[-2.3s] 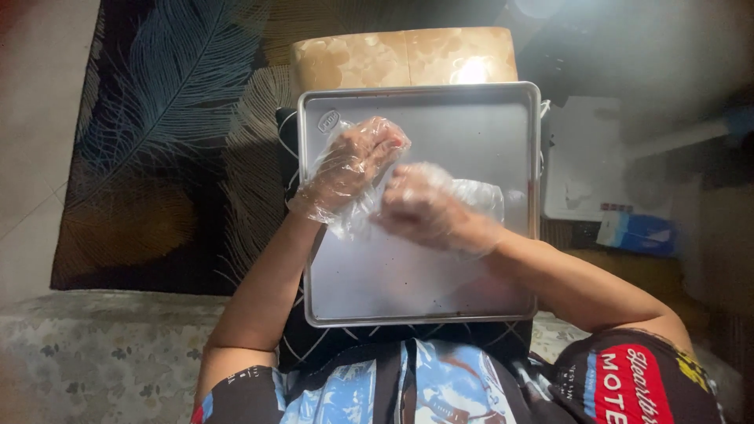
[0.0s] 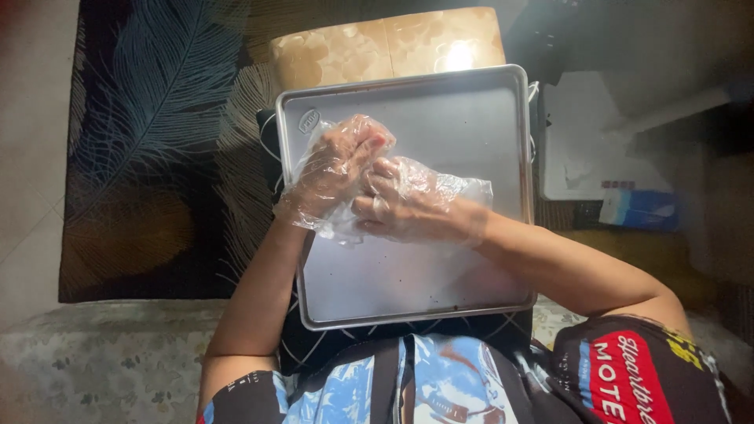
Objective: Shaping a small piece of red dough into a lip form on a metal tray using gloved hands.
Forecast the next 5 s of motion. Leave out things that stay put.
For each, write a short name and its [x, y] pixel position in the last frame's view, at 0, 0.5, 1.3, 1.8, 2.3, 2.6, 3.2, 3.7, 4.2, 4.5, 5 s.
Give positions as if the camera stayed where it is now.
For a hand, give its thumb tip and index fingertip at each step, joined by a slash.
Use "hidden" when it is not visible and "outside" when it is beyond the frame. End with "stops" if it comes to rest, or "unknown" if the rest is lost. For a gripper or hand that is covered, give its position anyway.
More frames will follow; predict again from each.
red dough: hidden [384, 189] [385, 208] [390, 207] [395, 206] [393, 205] [389, 205] [406, 217] [391, 216] [384, 216] [388, 204]
left hand: [334, 140]/[376, 137] [388, 131]/[390, 143] [387, 145]/[391, 154] stops
right hand: [366, 200]/[347, 211] [372, 207]/[392, 202] [377, 246]/[390, 217] [366, 221]/[388, 215] [367, 245]/[374, 217] [357, 234]/[367, 215] [355, 249]/[356, 211] [375, 232]/[391, 225] [368, 244]/[386, 214] [361, 233]/[385, 216] [357, 240]/[374, 210]

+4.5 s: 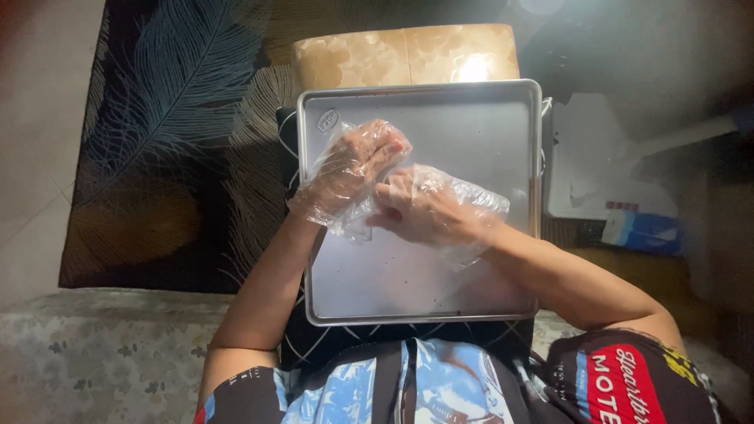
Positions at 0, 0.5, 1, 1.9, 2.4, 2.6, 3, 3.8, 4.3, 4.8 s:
red dough: [392, 213] [400, 198] [402, 201] [405, 194] [407, 191] [406, 201] [405, 216] hidden hidden [398, 219]
right hand: [369, 228]/[394, 213] [367, 232]/[386, 203] [372, 215]/[373, 199] [381, 223]/[390, 217] [379, 212]/[395, 207] [368, 202]/[388, 194] [367, 227]/[397, 208] [375, 226]/[366, 216] [369, 233]/[390, 220] [371, 232]/[392, 216]

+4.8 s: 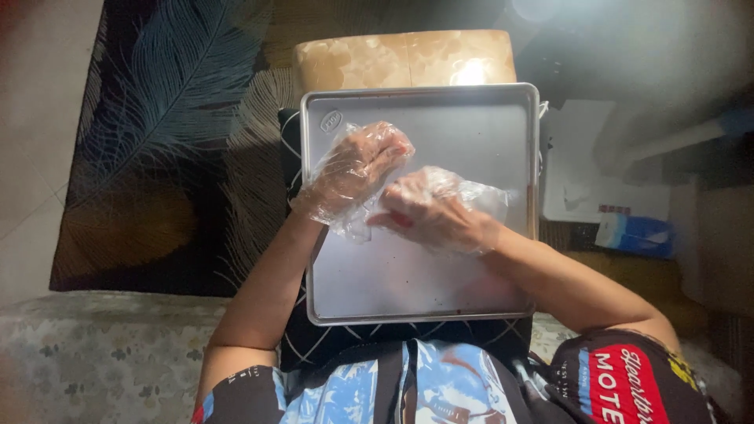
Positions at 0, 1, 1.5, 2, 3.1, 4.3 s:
red dough: [401, 218] [396, 222] [418, 189] [398, 211] hidden hidden
left hand: [408, 146]/[411, 156] [408, 145]/[408, 155] [411, 145]/[413, 155] [409, 144]/[408, 154] [444, 189]/[445, 181] [450, 199]/[433, 204]
right hand: [374, 230]/[395, 215] [358, 230]/[378, 219] [406, 216]/[390, 186] [377, 221]/[402, 213] [445, 163]/[435, 155] [451, 152]/[444, 147]

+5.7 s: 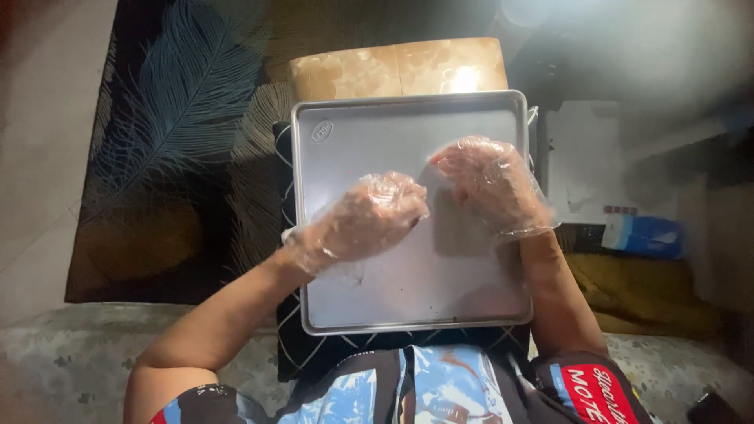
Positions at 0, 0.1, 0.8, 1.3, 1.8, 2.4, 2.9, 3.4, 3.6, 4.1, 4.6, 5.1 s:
red dough: [412, 219] [412, 216] [409, 188] hidden hidden [421, 194] [419, 196] [416, 198] [416, 197] [417, 196] [413, 218] [412, 208]
left hand: [427, 216]/[417, 217] [439, 229]/[422, 223] [421, 208]/[430, 203] [437, 205]/[422, 210] [429, 206]/[417, 205] [447, 231]/[425, 210] [435, 211]/[416, 220] [429, 217]/[427, 207] [426, 212]/[420, 214] [436, 237]/[436, 199] [425, 222]/[416, 202] [423, 236]/[435, 217]
right hand: [443, 166]/[435, 158] [445, 170]/[434, 159] [447, 166]/[438, 168] [440, 170]/[432, 162] [447, 168]/[436, 163] [443, 169]/[434, 157] [433, 167]/[428, 161] [445, 171]/[436, 164] [443, 172]/[432, 164] [451, 183]/[442, 163] [442, 176]/[425, 163] [445, 170]/[429, 159]

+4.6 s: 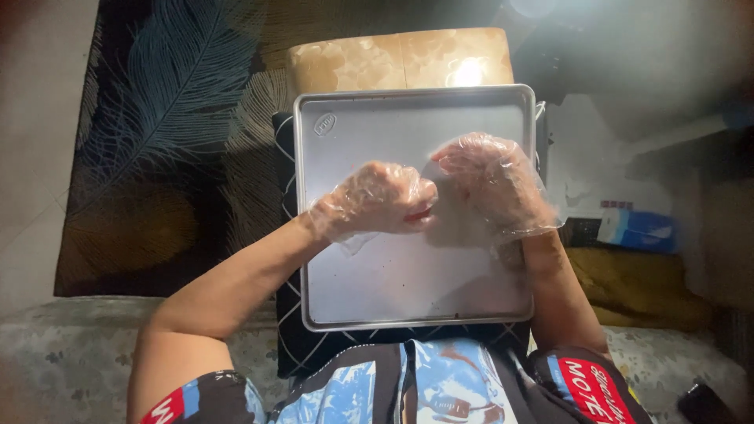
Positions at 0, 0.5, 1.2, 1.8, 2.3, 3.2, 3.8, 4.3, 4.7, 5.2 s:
red dough: [416, 214] [418, 205] [428, 213] [421, 203] [415, 193] [416, 188] [420, 212] [424, 211] [427, 209] [426, 197]
left hand: [428, 218]/[419, 198] [430, 234]/[443, 216] [438, 227]/[427, 201] [438, 219]/[433, 214] [434, 215]/[427, 204] [436, 214]/[443, 206] [449, 215]/[424, 212] [445, 211]/[439, 206] [457, 225]/[443, 199] [448, 203]/[442, 194]
right hand: [446, 172]/[428, 158] [449, 166]/[433, 154] [450, 169]/[433, 158] [441, 163]/[432, 155] [442, 157]/[435, 153] [443, 170]/[433, 157] [452, 169]/[436, 153] [449, 168]/[435, 157] [441, 172]/[434, 164] [437, 166]/[431, 157]

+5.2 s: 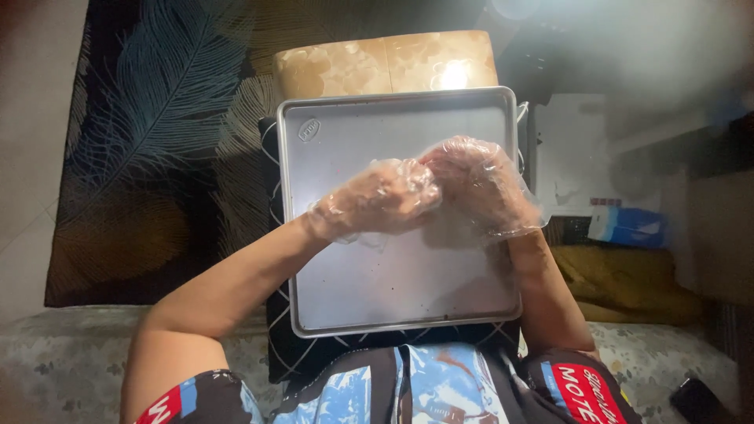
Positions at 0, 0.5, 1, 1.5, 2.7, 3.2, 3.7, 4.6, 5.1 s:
red dough: [413, 197] [411, 183] [417, 211] hidden hidden [398, 203] hidden hidden hidden
left hand: [436, 203]/[429, 195] [430, 225]/[419, 207] [433, 201]/[429, 193] [430, 228]/[418, 218] [419, 206]/[419, 206] [408, 238]/[411, 212] [338, 182]/[353, 155] [368, 161]/[366, 164] [367, 159]/[366, 160]
right hand: [425, 167]/[418, 158] [435, 172]/[421, 159] [426, 166]/[417, 158] [432, 167]/[420, 158] [430, 165]/[416, 156] [402, 205]/[391, 157] [361, 212]/[353, 212] [359, 221]/[381, 224] [365, 236]/[368, 239]

